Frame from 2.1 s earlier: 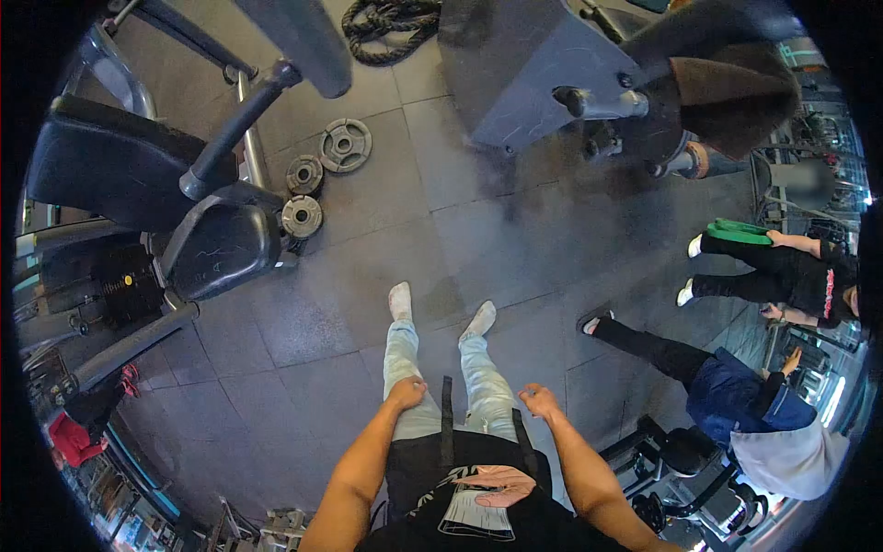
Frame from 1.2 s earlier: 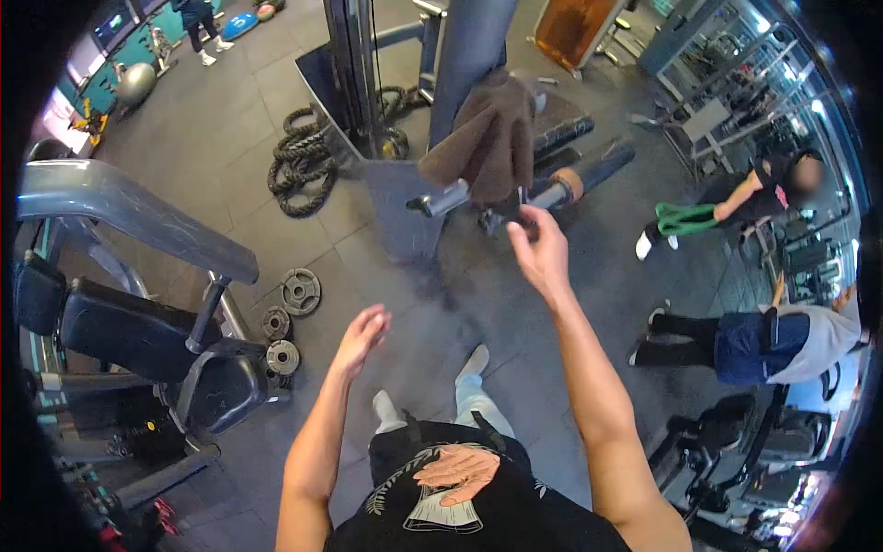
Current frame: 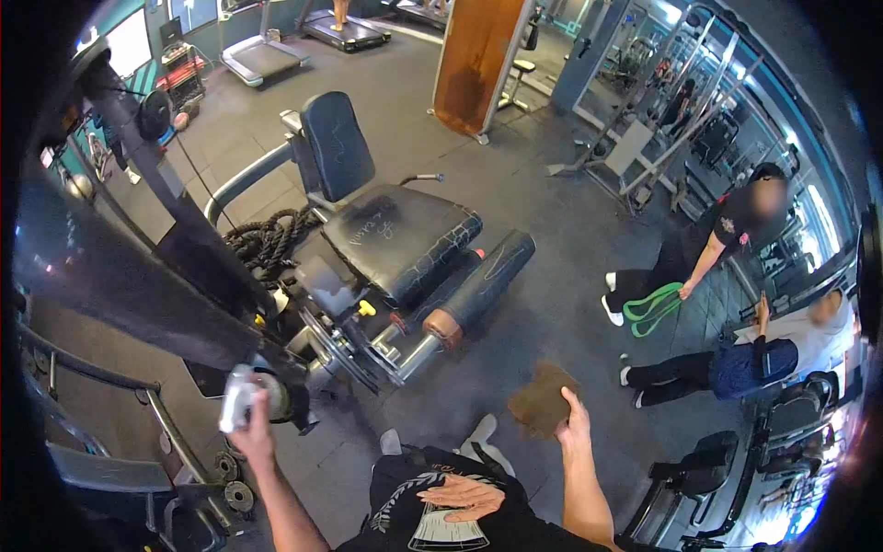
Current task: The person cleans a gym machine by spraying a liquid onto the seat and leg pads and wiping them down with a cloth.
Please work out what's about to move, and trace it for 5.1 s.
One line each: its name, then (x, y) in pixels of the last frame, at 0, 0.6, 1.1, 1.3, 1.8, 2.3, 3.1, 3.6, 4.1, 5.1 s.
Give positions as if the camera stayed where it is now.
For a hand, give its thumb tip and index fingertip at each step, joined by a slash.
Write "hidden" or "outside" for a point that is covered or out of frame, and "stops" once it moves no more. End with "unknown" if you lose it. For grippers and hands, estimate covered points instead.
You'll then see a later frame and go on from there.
brown cloth: (542, 399) (572, 333) (633, 275) (630, 192) (589, 158) (547, 162) (520, 159) (477, 111) (445, 104) (427, 94)
clear spray bottle with white nozzle: (255, 399) (599, 336) (623, 234) (619, 191) (593, 154) (568, 156) (539, 147) (492, 128) (474, 103) (439, 94)
left hand: (259, 394)/(246, 377) (612, 336)/(578, 316) (631, 222)/(595, 212) (617, 178)/(600, 174) (597, 156)/(590, 143) (572, 151)/(561, 155) (535, 141)/(531, 145) (493, 125)/(486, 126) (472, 97)/(466, 99) (439, 90)/(432, 91)
right hand: (566, 389)/(565, 382) (594, 326)/(573, 340) (624, 243)/(612, 244) (631, 198)/(624, 195) (585, 155)/(580, 156) (546, 149)/(543, 160) (524, 141)/(524, 143) (459, 105)/(451, 109) (442, 95)/(440, 103) (441, 95)/(432, 96)

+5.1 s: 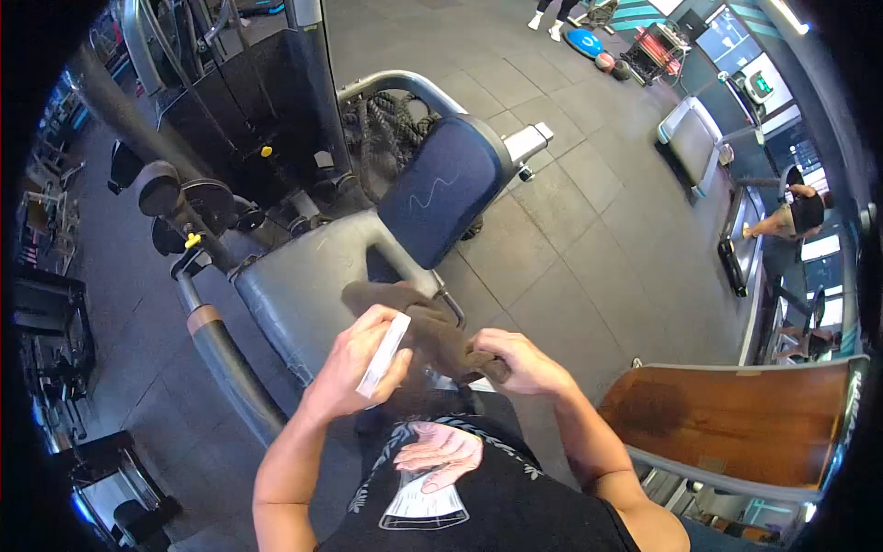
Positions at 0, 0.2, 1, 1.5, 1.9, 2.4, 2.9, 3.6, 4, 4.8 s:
brown cloth: (430, 334) (463, 315) (441, 274) (555, 276) (545, 263) (494, 153) (408, 198) (404, 214) (423, 163) (404, 175)
clear spray bottle with white nozzle: (384, 357) (390, 325) (489, 264) (431, 231) (406, 233) (405, 256) (383, 331) (371, 348) stops
left hand: (405, 358)/(402, 339) (412, 318)/(408, 304) (509, 252)/(489, 240) (445, 216)/(438, 219) (413, 227)/(409, 228) (409, 254)/(403, 254) (393, 324)/(386, 318) (384, 343)/(373, 332) (388, 342)/(378, 336) (394, 346)/(381, 336)
right hand: (480, 374)/(472, 353) (490, 340)/(469, 308) (479, 269)/(461, 286) (582, 261)/(572, 265) (574, 247)/(566, 247) (492, 177)/(502, 144) (388, 233)/(381, 201) (390, 249)/(381, 218) (419, 190)/(400, 164) (374, 194)/(390, 185)

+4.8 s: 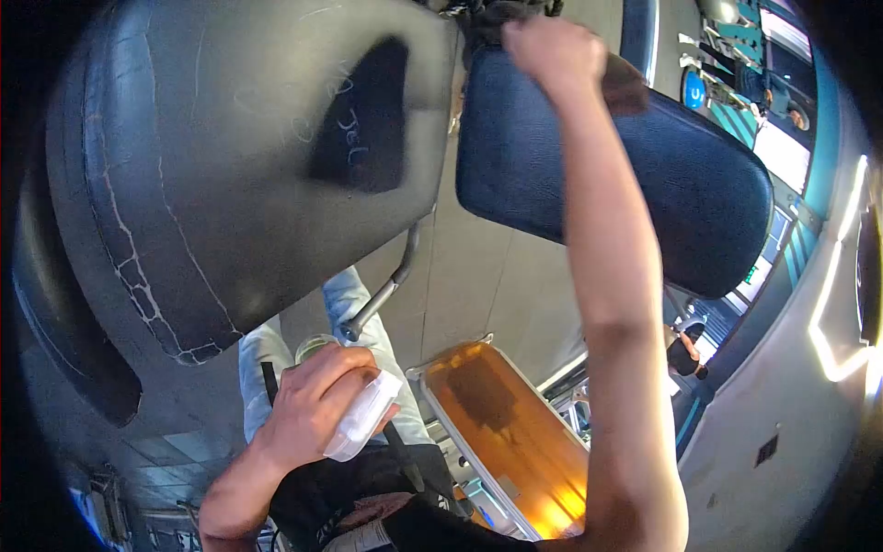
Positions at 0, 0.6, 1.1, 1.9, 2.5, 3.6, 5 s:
brown cloth: (586, 66) (675, 124) (674, 262) (749, 243) hidden (501, 230) (606, 89)
clear spray bottle with white nozzle: (348, 400) (307, 434) (382, 459) (644, 380) hidden (466, 456) (716, 308)
left hand: (389, 412)/(371, 383) (351, 428)/(324, 400) (428, 449)/(398, 427) (649, 365)/(647, 351) unknown
right hand: (512, 26)/(538, 40) (595, 133)/(621, 80) (614, 270)/(659, 243) (731, 274)/(755, 239) unknown

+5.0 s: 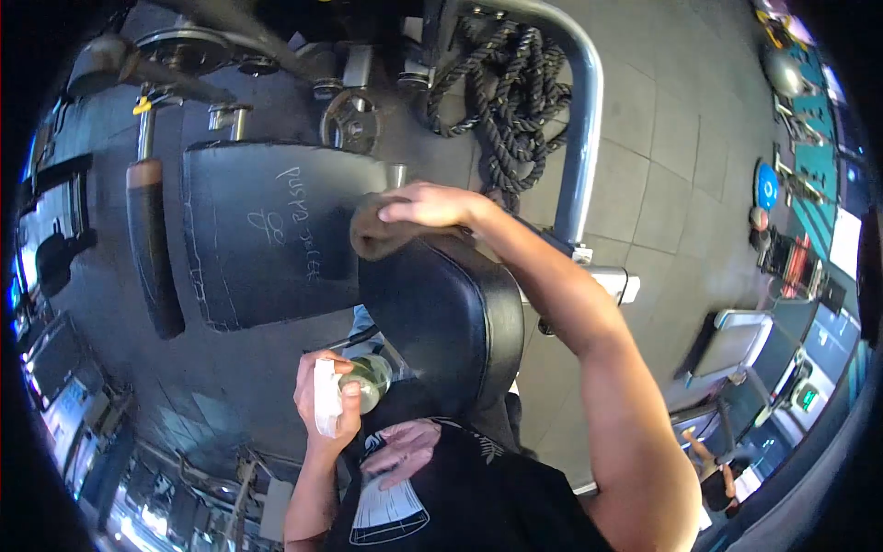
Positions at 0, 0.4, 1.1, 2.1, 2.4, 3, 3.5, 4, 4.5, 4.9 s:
brown cloth: (386, 228) (478, 274) (378, 221) (360, 252) (399, 341) (353, 242) (387, 287) (365, 259) (379, 247) (363, 243)
clear spray bottle with white nozzle: (348, 389) (333, 356) (385, 381) (345, 429) (335, 429) (340, 428) (347, 419) (356, 420) (355, 410) (355, 412)
left hand: (356, 380)/(345, 367) (336, 348)/(327, 340) (399, 377)/(391, 363) (352, 426)/(341, 415) (344, 427)/(333, 417) (349, 424)/(336, 414) (357, 415)/(341, 401) (363, 415)/(350, 404) (366, 405)/(350, 394) (366, 406)/(349, 395)
right hand: (382, 214)/(382, 206) (509, 291)/(475, 240) (374, 214)/(381, 192) (369, 291)/(357, 270) (411, 370)/(386, 336) (363, 276)/(354, 252) (388, 337)/(383, 304) (375, 303)/(364, 280) (390, 280)/(375, 245) (370, 289)/(364, 267)

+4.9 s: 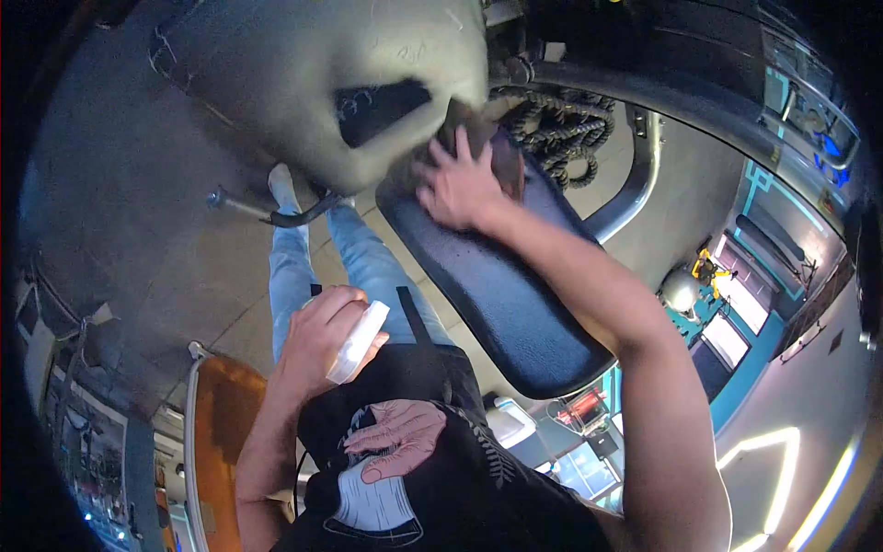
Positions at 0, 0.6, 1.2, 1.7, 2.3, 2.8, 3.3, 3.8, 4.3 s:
brown cloth: (466, 155) (460, 127) (639, 300) (625, 343) (643, 333) (627, 342) (553, 206) (439, 171) (599, 277)
clear spray bottle with white nozzle: (355, 344) (337, 364) (335, 398) (133, 400) (120, 419) (143, 259) outside (186, 13) (136, 103)
left hand: (381, 341)/(366, 315) (361, 359)/(343, 335) (377, 402)/(362, 376) (169, 412)/(161, 381) (137, 418)/(124, 386) (180, 296)/(180, 251) (233, 41)/(269, 12) (173, 48)/(196, 23) (133, 136)/(144, 117)
right hand: (425, 197)/(425, 168) (415, 158)/(426, 137) (599, 313)/(619, 275) (619, 344)/(639, 338) (629, 343)/(630, 341) (605, 339)/(631, 358) (534, 154)/(531, 170) (387, 169)/(405, 166) (576, 205)/(611, 217)

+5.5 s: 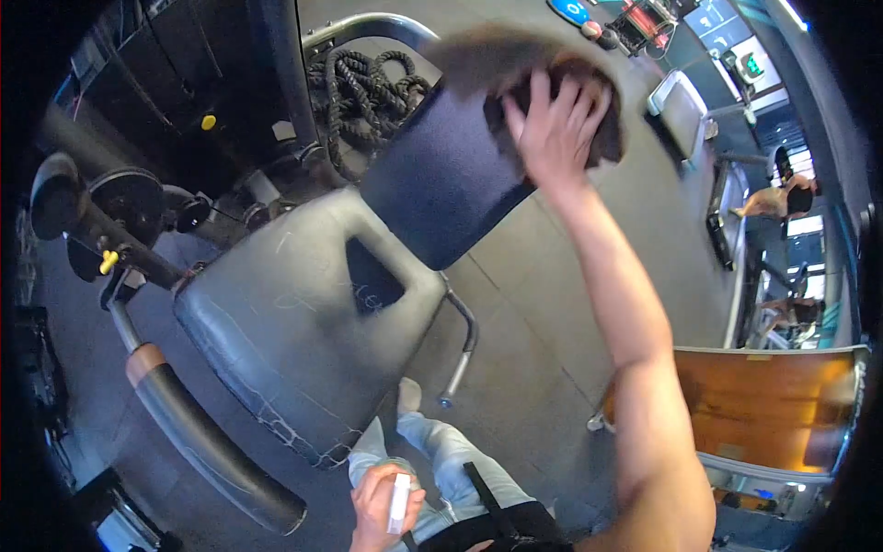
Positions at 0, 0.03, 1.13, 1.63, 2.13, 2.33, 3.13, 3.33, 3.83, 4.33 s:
brown cloth: (538, 90) (559, 80) (416, 290) (295, 548) outside outside outside outside outside outside
clear spray bottle with white nozzle: (400, 497) (400, 498) outside hidden outside outside outside outside outside outside
left hand: (424, 491)/(405, 480) (425, 490)/(407, 479) outside unknown
right hand: (504, 103)/(534, 68) (499, 101)/(526, 62) (445, 261)/(441, 245) outside/(248, 505) outside outside/(282, 551) outside/(212, 537) outside/(225, 530) outside outside

